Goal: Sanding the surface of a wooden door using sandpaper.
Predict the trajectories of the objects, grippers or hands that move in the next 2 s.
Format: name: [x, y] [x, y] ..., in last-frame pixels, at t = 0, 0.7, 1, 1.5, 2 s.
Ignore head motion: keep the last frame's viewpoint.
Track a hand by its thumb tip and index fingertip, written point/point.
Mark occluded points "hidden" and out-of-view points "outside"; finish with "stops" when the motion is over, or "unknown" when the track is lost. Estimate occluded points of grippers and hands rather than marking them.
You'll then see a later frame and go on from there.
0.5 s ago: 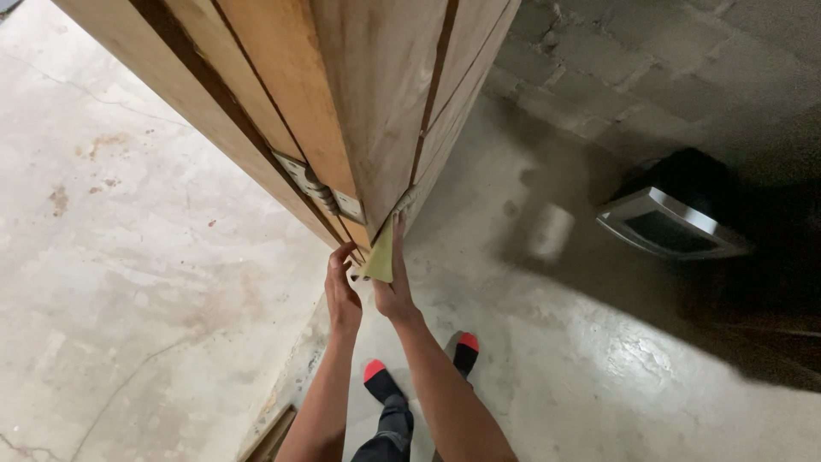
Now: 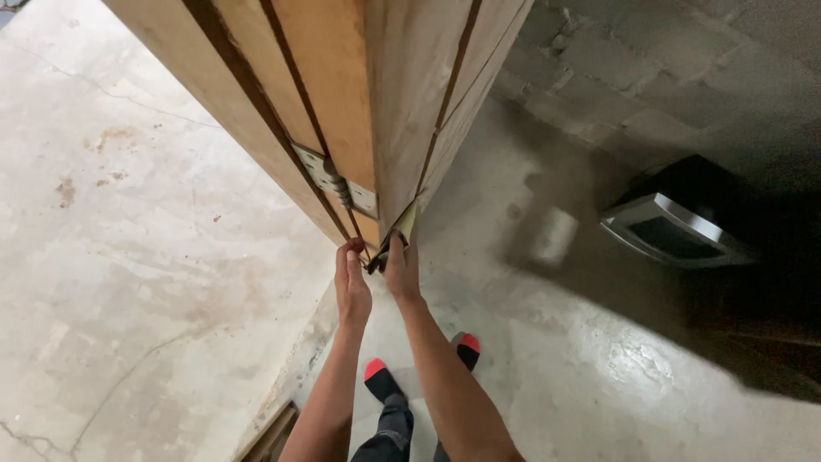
folded yellow-green sandpaper: [399, 231] [399, 235] [385, 255] [383, 265] [387, 246]
left hand: [348, 252]/[360, 242] [346, 249]/[360, 240] [346, 250]/[358, 241] [379, 290]/[380, 282] [384, 255]/[375, 251]
right hand: [396, 231]/[397, 218] [401, 240]/[413, 208] [388, 248]/[379, 250] [397, 271]/[385, 255] [400, 253]/[403, 237]

